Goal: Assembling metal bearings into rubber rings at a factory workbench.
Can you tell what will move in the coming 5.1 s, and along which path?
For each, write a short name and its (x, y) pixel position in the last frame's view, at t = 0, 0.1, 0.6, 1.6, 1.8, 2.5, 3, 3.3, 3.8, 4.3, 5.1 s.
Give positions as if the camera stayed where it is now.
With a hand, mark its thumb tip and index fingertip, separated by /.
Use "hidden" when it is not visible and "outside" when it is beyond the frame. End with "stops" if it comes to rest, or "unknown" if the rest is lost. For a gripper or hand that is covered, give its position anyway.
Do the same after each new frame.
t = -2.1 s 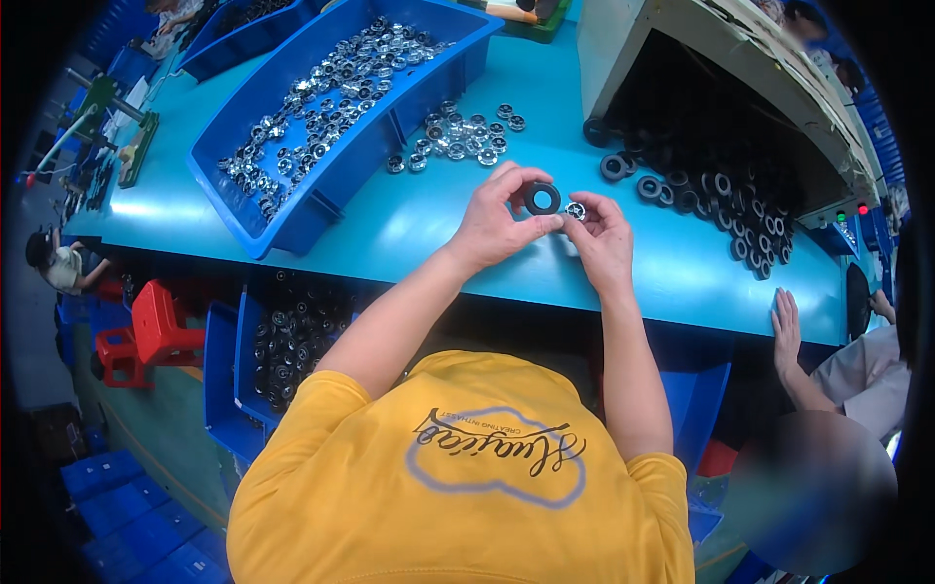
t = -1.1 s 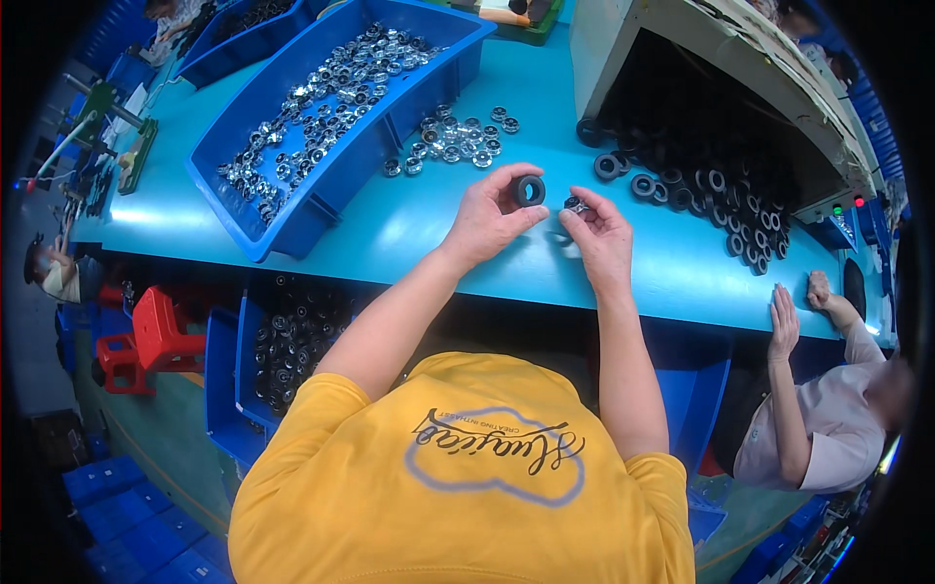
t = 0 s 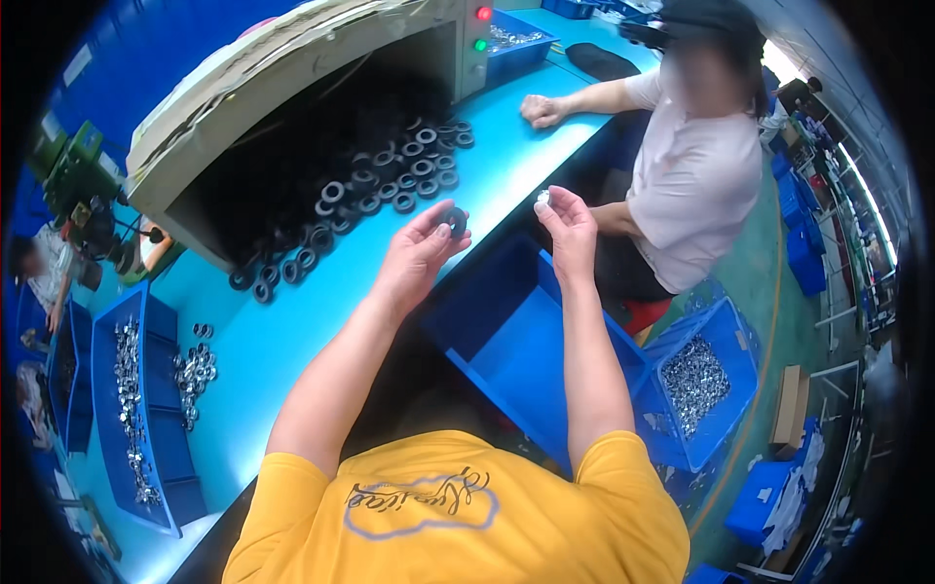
black rubber ring: (453, 222) (462, 213) (476, 183) (479, 184) (480, 183) (478, 186) (476, 186) (477, 188) (479, 189) (478, 189) (318, 290)
shiny metal bearing: (544, 199) (549, 192) (532, 168) (487, 181) (487, 181) (479, 186) (476, 186) (477, 188) (481, 189) (479, 189) (324, 291)
left hand: (449, 224)/(449, 201) (461, 214)/(458, 194) (477, 187)/(470, 171) (482, 190)/(476, 173) (480, 190)/(474, 173) (477, 186)/(475, 172) (477, 187)/(473, 173) (478, 189)/(472, 174) (478, 192)/(472, 175) (479, 194)/(473, 175) (329, 302)/(313, 276)
right hand: (539, 205)/(547, 187) (541, 200)/(550, 184) (527, 176)/(536, 162) (489, 191)/(491, 170) (487, 192)/(488, 174) (493, 200)/(488, 175) (494, 209)/(497, 179) (494, 210)/(495, 181) (494, 210)/(495, 183) (492, 211)/(495, 183) (339, 305)/(323, 285)

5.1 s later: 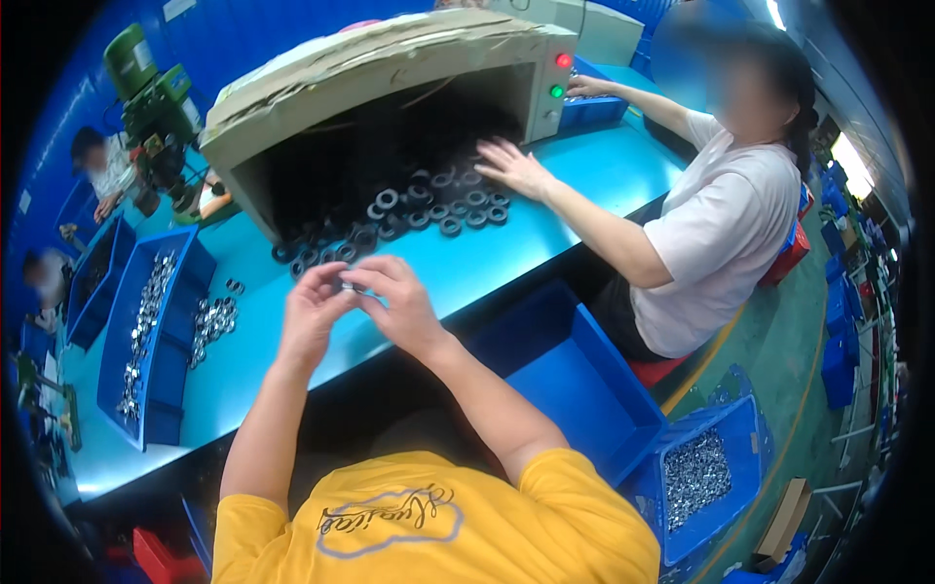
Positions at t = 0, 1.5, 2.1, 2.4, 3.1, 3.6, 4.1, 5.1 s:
black rubber ring: (345, 280) (241, 293) (242, 291) (244, 296) (240, 292) (245, 290) stops
shiny metal bearing: (349, 283) (244, 289) (244, 288) (246, 293) (246, 293) (246, 292) (246, 290) hidden
left hand: (351, 295)/(345, 267) (230, 288)/(243, 278) (228, 288)/(242, 277) (232, 291)/(244, 282) (235, 286)/(244, 281) (242, 289)/(247, 277) stops
right hand: (359, 300)/(349, 276) (250, 300)/(239, 282) (248, 296)/(241, 282) (251, 300)/(243, 287) (246, 297)/(248, 279) (249, 289)/(252, 285) stops

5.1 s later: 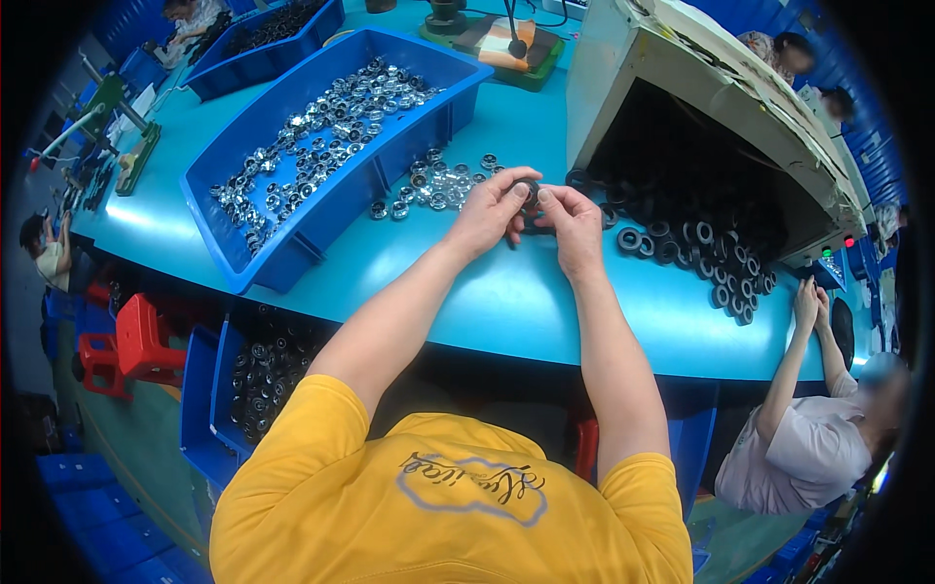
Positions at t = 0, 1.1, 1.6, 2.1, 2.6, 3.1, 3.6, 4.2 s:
black rubber ring: (526, 194) (517, 201) (532, 198) (535, 198) (531, 197) (459, 268) hidden hidden
shiny metal bearing: hidden hidden (529, 199) (530, 198) (531, 197) (459, 268) hidden hidden
left hand: (527, 190)/(538, 183) (532, 213)/(539, 182) (542, 217)/(541, 183) (543, 217)/(544, 181) (545, 217)/(545, 180) (477, 282)/(460, 249) (246, 429)/(230, 413) (578, 268)/(587, 259)
right hand: (538, 195)/(532, 194) (522, 197)/(524, 191) (537, 196)/(533, 188) (541, 196)/(537, 188) (547, 190)/(535, 186) (539, 181)/(531, 185) (529, 198)/(526, 200) (614, 189)/(623, 176)

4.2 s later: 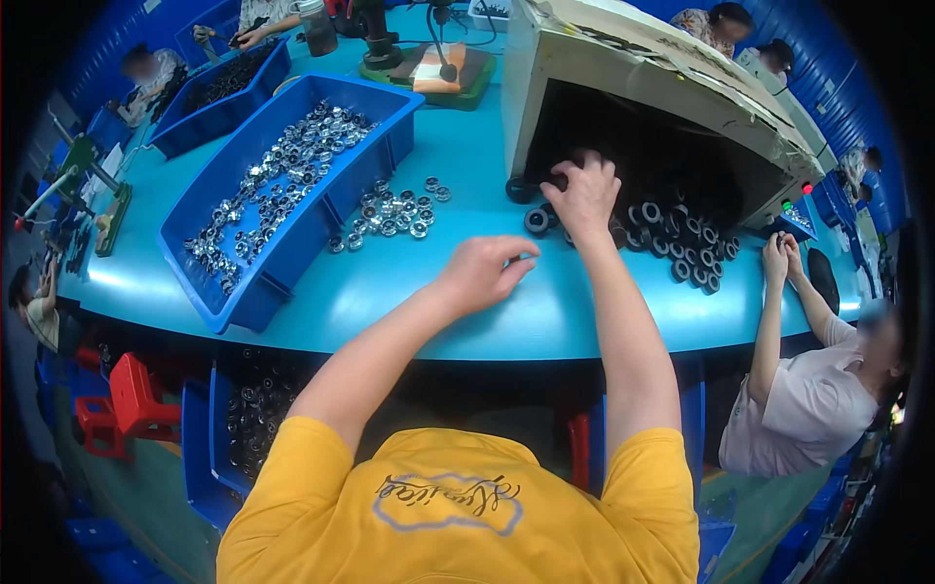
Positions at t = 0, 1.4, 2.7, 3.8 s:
left hand: (524, 266)/(531, 257) (515, 228)/(518, 190) (518, 233)/(521, 209) (515, 227)/(511, 194)
right hand: (553, 188)/(559, 174) (525, 225)/(532, 197) (567, 196)/(570, 188) (512, 227)/(513, 219)

